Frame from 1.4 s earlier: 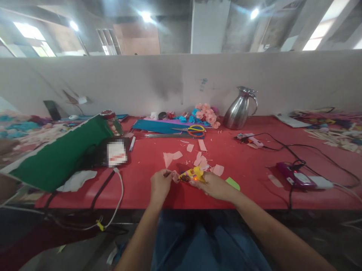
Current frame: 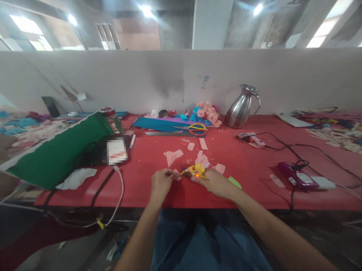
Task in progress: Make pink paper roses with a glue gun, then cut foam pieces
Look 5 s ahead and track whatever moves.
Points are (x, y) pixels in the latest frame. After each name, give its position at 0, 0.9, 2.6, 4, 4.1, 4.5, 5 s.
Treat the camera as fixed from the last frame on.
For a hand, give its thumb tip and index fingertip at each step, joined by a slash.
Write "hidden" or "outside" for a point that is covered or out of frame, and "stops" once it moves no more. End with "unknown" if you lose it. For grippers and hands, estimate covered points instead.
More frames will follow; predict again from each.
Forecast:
yellow hot glue gun: (196, 171) (192, 185) (232, 158) stops
pink paper rose: (170, 158) (170, 158) (170, 153) (164, 154) (164, 155) (170, 160) (177, 162)
pink paper petal: hidden hidden (193, 143) (182, 151) (182, 151) (183, 152) (185, 151)
left hand: (178, 173)/(179, 177) (176, 173)/(177, 176) (170, 161)/(169, 163) (171, 159)/(170, 157) (171, 159)/(170, 156) (173, 162)/(171, 157) (176, 165)/(174, 160)
right hand: (192, 177)/(193, 180) (197, 188)/(199, 184) (197, 139)/(196, 147) (190, 150)/(187, 152) (188, 150)/(184, 152) (189, 151)/(186, 153) (194, 149)/(192, 152)

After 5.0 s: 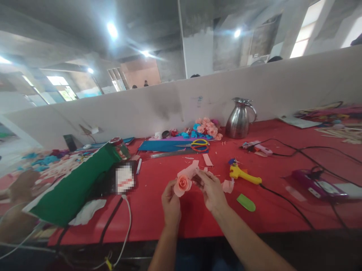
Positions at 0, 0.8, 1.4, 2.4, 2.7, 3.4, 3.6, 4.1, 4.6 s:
pink paper rose: (182, 184) (177, 184) (172, 184) (178, 184) (180, 184) (183, 182) (183, 181) (181, 178) (179, 176)
right hand: (197, 170)/(195, 172) (194, 172)/(188, 176) (192, 172)/(187, 178) (189, 178)/(184, 184) (190, 179)/(184, 183) (188, 188)/(182, 184) (187, 191)/(184, 185) (200, 181)/(198, 174) (184, 184)/(182, 179)

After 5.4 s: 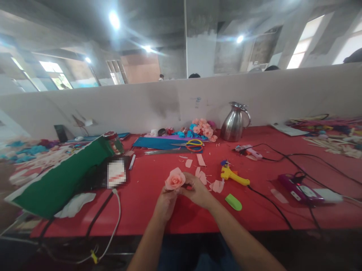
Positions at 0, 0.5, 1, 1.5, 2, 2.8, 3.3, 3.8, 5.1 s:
yellow hot glue gun: (230, 175) (230, 175) (230, 175) (230, 175) (230, 175) (227, 172) (200, 191) (194, 191) (196, 195)
pink paper rose: (175, 180) (176, 171) (184, 166) (178, 171) (179, 171) (175, 167) (176, 167) stops
left hand: (181, 191)/(179, 183) (179, 183)/(179, 181) (178, 180)/(177, 178) (178, 178)/(179, 183) (182, 183)/(183, 181) (174, 178)/(176, 177) stops
right hand: (175, 190)/(172, 186) (177, 184)/(175, 177) (183, 178)/(180, 179) (180, 181)/(180, 186) (181, 181)/(181, 186) (236, 179)/(233, 171) (202, 197)/(198, 190) (197, 194)/(195, 192) (201, 198)/(199, 196)

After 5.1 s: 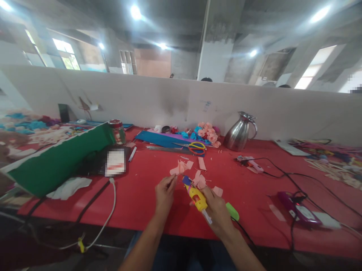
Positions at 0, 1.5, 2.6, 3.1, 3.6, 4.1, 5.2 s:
yellow hot glue gun: (197, 197) (234, 179) stops
pink paper rose: (180, 168) (184, 171) (181, 171) (175, 171) (176, 173) (176, 174) (181, 175)
left hand: (177, 179)/(178, 177) (183, 177)/(181, 176) (186, 183)/(186, 181) (180, 180)/(180, 178) (178, 180)/(178, 176) (178, 180)/(177, 174) (179, 182)/(179, 177)
right hand: (201, 201)/(199, 199) (187, 179)/(187, 186) (187, 182)/(183, 182) (191, 183)/(190, 182) (205, 184)/(201, 188) (207, 185)/(204, 183) (192, 173)/(191, 179)

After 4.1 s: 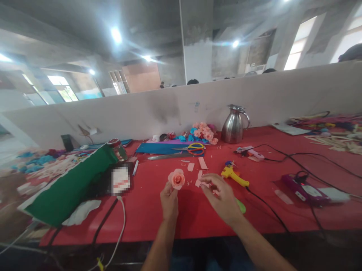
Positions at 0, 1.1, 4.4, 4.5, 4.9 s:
pink paper rose: (177, 179) (181, 180) (179, 181) (180, 180) (185, 183)
left hand: (180, 185)/(179, 179) (182, 187)/(181, 182) (181, 190)/(181, 189) (181, 190)/(181, 189) (186, 187)/(188, 181)
right hand: (205, 184)/(202, 184) (190, 176)/(190, 182) (183, 190)/(180, 196) (183, 192)/(182, 197) (195, 176)/(194, 176)

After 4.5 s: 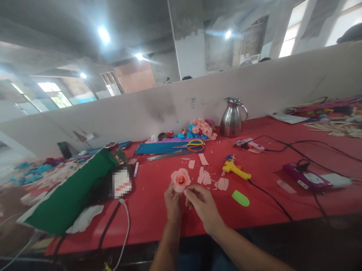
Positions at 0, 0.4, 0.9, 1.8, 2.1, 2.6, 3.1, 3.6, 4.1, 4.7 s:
pink paper rose: (180, 179) (186, 182) (190, 183) (188, 183) (182, 179) (182, 181) (172, 173) (168, 172) (159, 175) (155, 177)
left hand: (183, 188)/(183, 188) (188, 185)/(189, 179) (190, 187)/(190, 181) (189, 186)/(190, 182) (185, 184)/(184, 179) (184, 184)/(182, 177) (175, 183)/(176, 182) (175, 182)/(174, 182) (168, 185)/(165, 186) (164, 187)/(160, 188)
right hand: (184, 191)/(184, 196) (195, 174)/(194, 174) (194, 172)/(193, 177) (206, 170)/(204, 177) (207, 185)/(206, 192) (213, 198)/(209, 200) (223, 220)/(216, 229) (202, 199)/(195, 194) (198, 181)/(204, 176) (275, 182)/(273, 178)

